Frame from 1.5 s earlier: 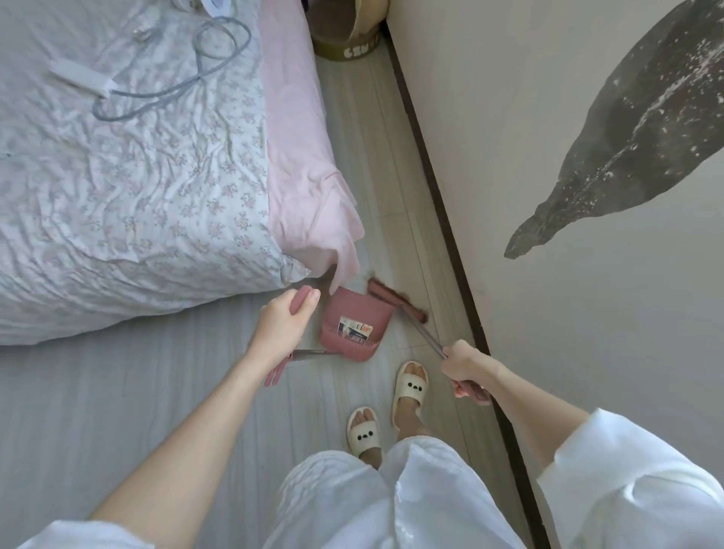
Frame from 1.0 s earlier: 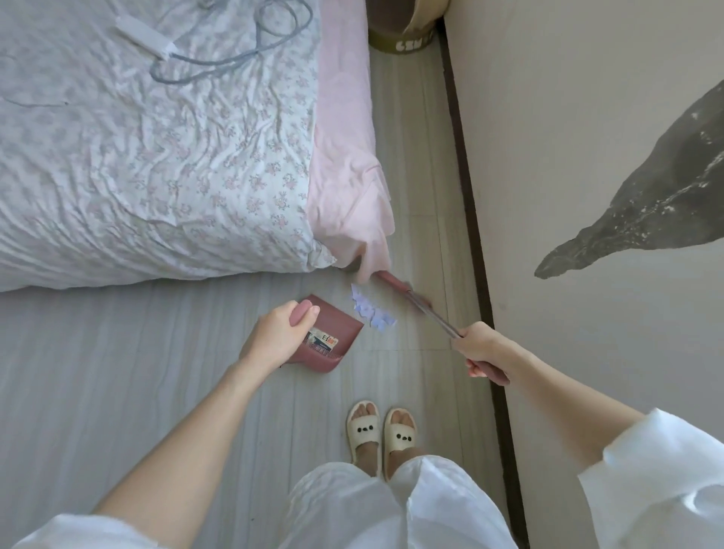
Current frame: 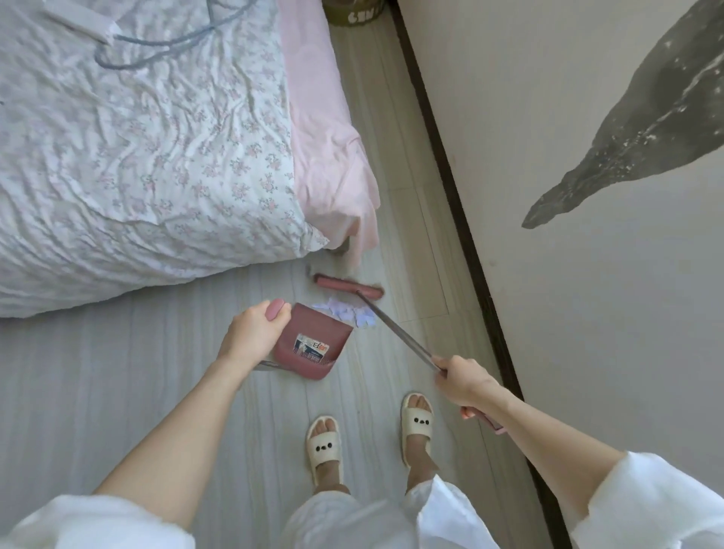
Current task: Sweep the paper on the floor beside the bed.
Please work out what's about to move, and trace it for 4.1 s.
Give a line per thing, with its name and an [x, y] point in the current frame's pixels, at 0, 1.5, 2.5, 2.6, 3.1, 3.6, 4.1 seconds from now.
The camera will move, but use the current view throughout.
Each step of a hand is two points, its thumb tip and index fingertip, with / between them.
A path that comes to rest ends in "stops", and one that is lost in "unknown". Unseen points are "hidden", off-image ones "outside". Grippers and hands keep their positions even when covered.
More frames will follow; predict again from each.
pink long-handled dustpan: [310, 342] [310, 323] [282, 341] [273, 347] [263, 356] [237, 375] [232, 394]
pink broom with metal handle: [396, 328] [434, 323] [374, 323] [370, 327] [336, 352] [357, 365] [303, 394]
pale purple paper scraps: [347, 312] [350, 300] [281, 338] [273, 342] [261, 349] [232, 369] [228, 388]
left hand: [285, 302]/[278, 321] [283, 295]/[278, 306] [244, 318]/[231, 331] [238, 324]/[225, 337] [234, 327]/[226, 339] [208, 353]/[190, 366] [197, 368]/[177, 383]
right hand: [445, 369]/[433, 360] [449, 352]/[441, 355] [408, 349]/[398, 353] [401, 356]/[393, 363] [378, 376]/[371, 376] [374, 398]/[369, 403] [342, 425]/[339, 423]

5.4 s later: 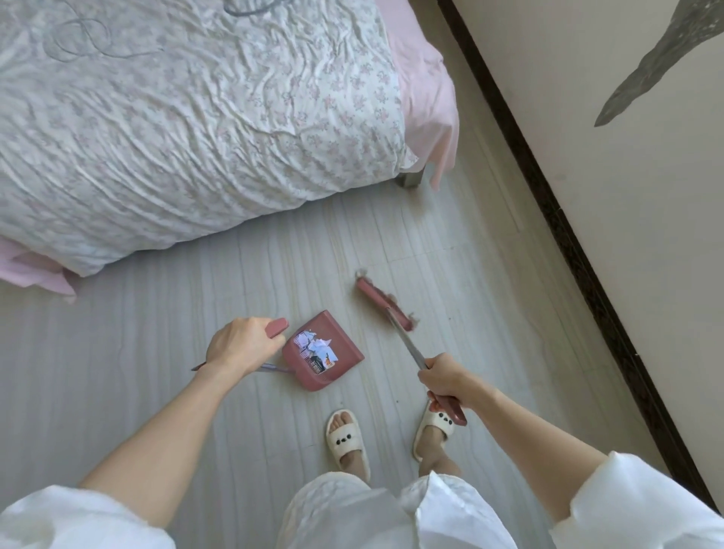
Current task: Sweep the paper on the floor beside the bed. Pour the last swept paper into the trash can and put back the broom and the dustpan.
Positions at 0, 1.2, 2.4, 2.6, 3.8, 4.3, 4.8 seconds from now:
pink long-handled dustpan: [321, 351] [292, 369] [205, 442] [139, 483] outside hidden hidden
pink broom with metal handle: [408, 342] [367, 364] [278, 394] [217, 411] outside hidden hidden
pale purple paper scraps: [315, 350] [282, 366] [199, 449] [130, 491] outside hidden hidden
left hand: [274, 332]/[266, 344] [250, 355]/[240, 371] [127, 451]/[130, 468] [39, 502]/[46, 525] unknown
right hand: [429, 376]/[422, 378] [406, 384]/[404, 383] [318, 405]/[319, 415] [254, 425]/[250, 431] outside outside unknown

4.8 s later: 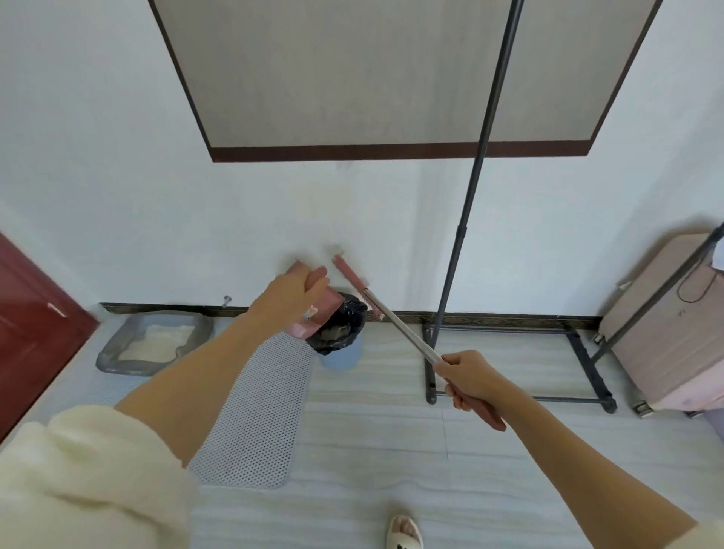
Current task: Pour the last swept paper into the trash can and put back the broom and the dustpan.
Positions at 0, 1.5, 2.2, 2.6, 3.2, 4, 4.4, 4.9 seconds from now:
pink long-handled dustpan: [317, 310] [315, 262] [336, 261] [339, 254] [335, 266] [335, 270] [324, 261] [327, 256]
pink broom with metal handle: [405, 329] [415, 312] [426, 313] [420, 302] [419, 304] [402, 306] [411, 316] [392, 312]
pale purple paper scraps: hidden [305, 278] [325, 308] [334, 330] stops
left hand: [326, 277]/[311, 293] [355, 356]/[352, 343] [332, 366]/[328, 353] [333, 352]/[326, 344] [336, 353]/[332, 343] [347, 342]/[342, 328] [340, 332]/[335, 319] [344, 316]/[336, 305]
right hand: [437, 369]/[435, 377] [442, 341]/[439, 352] [450, 343]/[447, 355] [443, 333]/[438, 337] [446, 335]/[442, 346] [435, 333]/[433, 343] [451, 341]/[449, 347] [429, 335]/[429, 341]

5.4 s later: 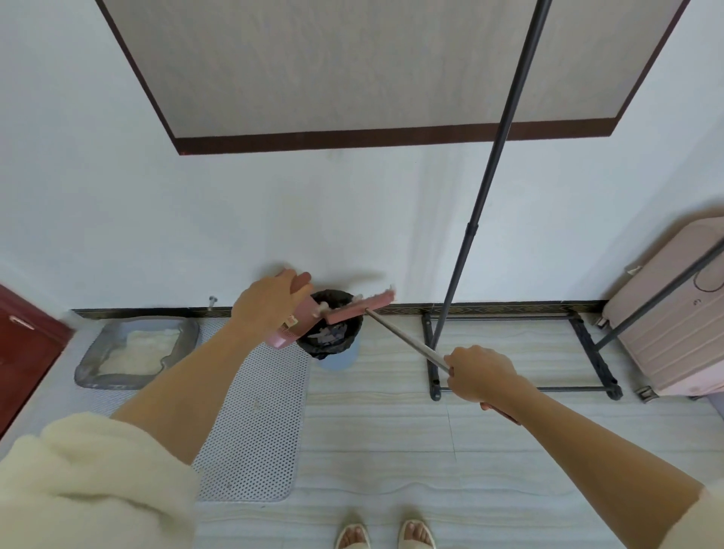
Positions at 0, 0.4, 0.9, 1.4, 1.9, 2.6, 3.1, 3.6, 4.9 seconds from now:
pink long-handled dustpan: [294, 319] [256, 282] [231, 293] [262, 291] [269, 292] [281, 287] [292, 287] [298, 289] [319, 298]
pink broom with metal handle: [409, 341] [397, 333] [367, 344] [382, 339] [391, 322] [372, 305] [376, 320] [380, 324] [372, 319]
left hand: [309, 282]/[291, 287] [289, 287]/[270, 281] [286, 300]/[267, 296] [307, 305]/[289, 294] [323, 324]/[302, 320] [315, 310]/[296, 302] [332, 318]/[310, 314] [350, 323]/[328, 317] [347, 329]/[329, 320]
right hand: [456, 368]/[454, 369] [444, 362]/[440, 359] [414, 367]/[415, 371] [428, 364]/[429, 369] [437, 351]/[438, 362] [415, 327]/[420, 330] [422, 338]/[432, 345] [432, 346]/[438, 354] [412, 350]/[407, 347]

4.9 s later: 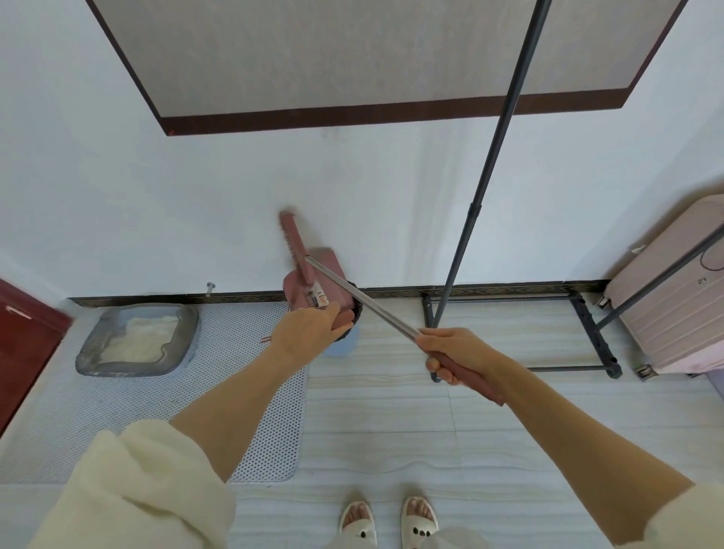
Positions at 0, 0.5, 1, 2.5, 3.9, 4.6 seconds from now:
pink long-handled dustpan: [318, 285] [311, 281] [301, 280] [300, 284] [316, 289] [319, 294]
pink broom with metal handle: [373, 307] [369, 337] [381, 338] [354, 306] hidden [391, 331]
left hand: [348, 317]/[328, 308] [343, 302]/[322, 294] [330, 306]/[309, 301] [330, 322]/[309, 316] [352, 360]/[327, 354] [344, 359]/[313, 362]
right hand: [415, 338]/[410, 336] [410, 377]/[404, 380] [437, 369]/[437, 378] [392, 326]/[387, 336] unknown

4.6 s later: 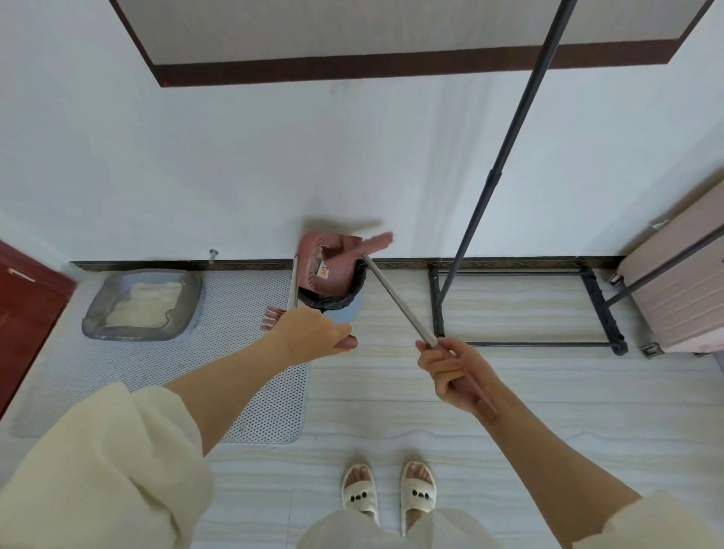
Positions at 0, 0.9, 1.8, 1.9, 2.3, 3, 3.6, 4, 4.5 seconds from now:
pink long-handled dustpan: [327, 265] [316, 252] [325, 254] [324, 253] [324, 253] [319, 251] [321, 249] [332, 249] [338, 247]
pink broom with metal handle: [403, 306] [405, 285] [425, 274] [428, 275] [424, 269] [425, 271] [423, 281] [418, 297] [408, 293]
left hand: [353, 333]/[320, 335] [326, 337]/[300, 336] [336, 340]/[317, 329] [338, 339]/[324, 325] [339, 331]/[313, 327] [336, 317]/[306, 322] [338, 310]/[308, 317] [341, 307]/[311, 313] [351, 308]/[320, 313]
right hand: [416, 353]/[407, 353] [445, 345]/[445, 350] [483, 337]/[484, 339] [487, 336]/[488, 338] [471, 331]/[473, 333] [484, 333]/[483, 338] [477, 343]/[477, 346] [479, 361]/[479, 365] [458, 365]/[457, 367]

